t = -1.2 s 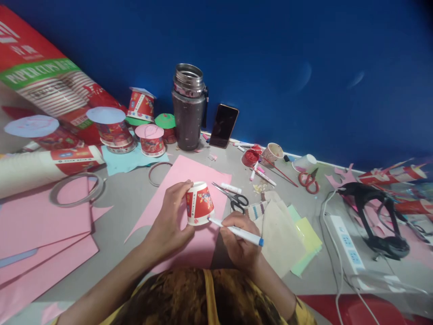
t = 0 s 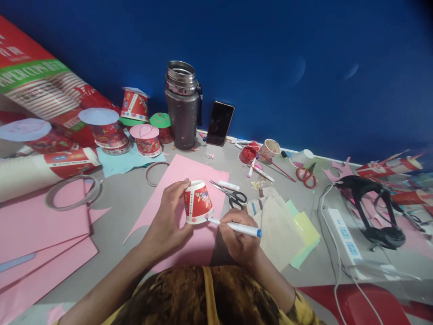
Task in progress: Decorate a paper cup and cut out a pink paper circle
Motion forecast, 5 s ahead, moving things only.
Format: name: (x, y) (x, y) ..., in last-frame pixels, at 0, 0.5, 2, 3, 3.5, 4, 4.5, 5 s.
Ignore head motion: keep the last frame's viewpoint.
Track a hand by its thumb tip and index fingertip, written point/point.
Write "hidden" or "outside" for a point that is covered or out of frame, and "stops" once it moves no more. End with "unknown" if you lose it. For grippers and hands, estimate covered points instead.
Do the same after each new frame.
white marker with blue end: (235, 227) (238, 226) (239, 226) (240, 225) (236, 223) (237, 223) (247, 221) (247, 221)
right hand: (223, 222)/(220, 226) (224, 222)/(222, 225) (227, 220)/(224, 227) (228, 221)/(225, 227) (226, 220)/(222, 227) (226, 219)/(222, 227) (236, 216)/(233, 224) (236, 216)/(232, 223)

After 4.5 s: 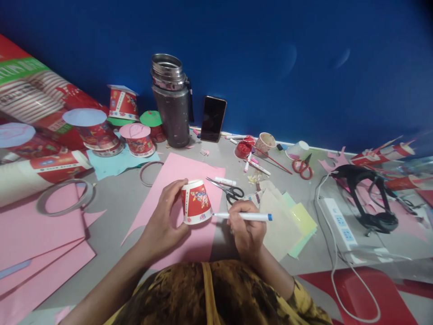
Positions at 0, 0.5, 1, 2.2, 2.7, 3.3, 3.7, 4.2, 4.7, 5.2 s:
red and white paper cup: (197, 202) (197, 202) (198, 203) (195, 208) (195, 208) (195, 208) (196, 208) (196, 208) stops
white marker with blue end: (243, 216) (243, 215) (240, 215) (226, 226) (229, 223) (228, 224) (230, 222) (229, 222) (227, 221) (231, 222)
left hand: (186, 216)/(188, 182) (187, 218)/(188, 181) (186, 218)/(189, 182) (193, 220)/(193, 187) (195, 220)/(192, 187) (194, 220)/(192, 187) (194, 220)/(193, 187) (193, 221)/(195, 188) (192, 222)/(197, 189) (196, 221)/(195, 191)
right hand: (232, 211)/(229, 219) (231, 212)/(228, 218) (230, 211)/(227, 219) (212, 224)/(209, 230) (218, 220)/(215, 228) (216, 223)/(213, 230) (217, 219)/(215, 227) (215, 219)/(213, 227) (215, 218)/(213, 227) (219, 218)/(216, 227)

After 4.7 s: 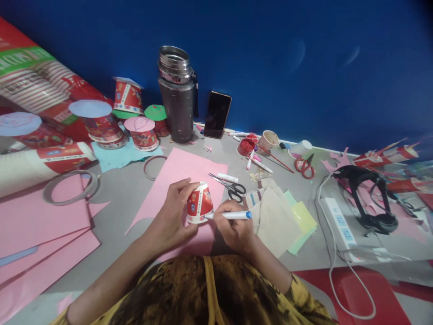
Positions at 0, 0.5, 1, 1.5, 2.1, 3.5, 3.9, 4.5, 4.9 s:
white marker with blue end: (230, 216) (234, 216) (233, 217) (231, 216) (231, 218) (232, 216) (245, 210) (222, 226) (242, 225)
left hand: (195, 216)/(201, 184) (199, 215)/(199, 185) (200, 215)/(200, 186) (201, 216)/(200, 186) (200, 216)/(201, 186) (201, 217)/(201, 187) (197, 216)/(200, 185) (201, 216)/(197, 183) (203, 217)/(197, 183)
right hand: (218, 212)/(216, 221) (223, 212)/(219, 221) (220, 213)/(217, 222) (220, 212)/(217, 220) (218, 216)/(215, 224) (217, 214)/(218, 222) (231, 205)/(226, 202) (207, 222)/(206, 220) (233, 229)/(220, 223)

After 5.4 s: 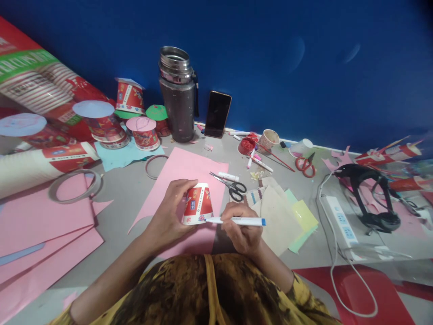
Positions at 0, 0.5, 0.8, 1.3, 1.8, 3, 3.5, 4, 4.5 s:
red and white paper cup: (198, 205) (198, 205) (198, 205) (198, 205) (197, 204) (200, 196) stops
white marker with blue end: (237, 220) (236, 220) (236, 219) (241, 215) (222, 225) (239, 217) stops
left hand: (204, 215)/(199, 183) (205, 215)/(199, 183) (206, 216)/(199, 183) (206, 215)/(200, 184) (203, 215)/(197, 182) (193, 208)/(193, 177) stops
right hand: (223, 221)/(221, 223) (223, 220)/(221, 224) (223, 218)/(222, 225) (228, 214)/(223, 213) (207, 220)/(207, 222) (225, 215)/(223, 215) (224, 212)/(221, 216) (227, 210)/(225, 215) (224, 212)/(221, 216)

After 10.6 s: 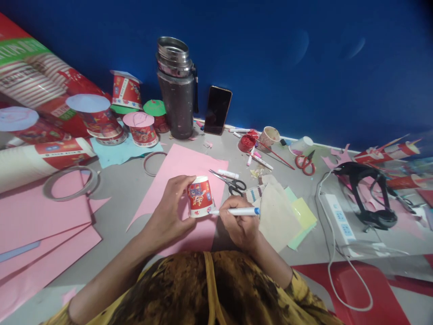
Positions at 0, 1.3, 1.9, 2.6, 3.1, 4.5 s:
left hand: (193, 209)/(198, 178) (192, 211)/(198, 179) (194, 210)/(196, 177) (202, 217)/(194, 176) (194, 205)/(191, 173) (193, 202)/(193, 174)
right hand: (223, 209)/(221, 218) (226, 209)/(224, 216) (223, 207)/(222, 202) (222, 207)/(227, 201) (228, 210)/(223, 208) (225, 213)/(222, 212)

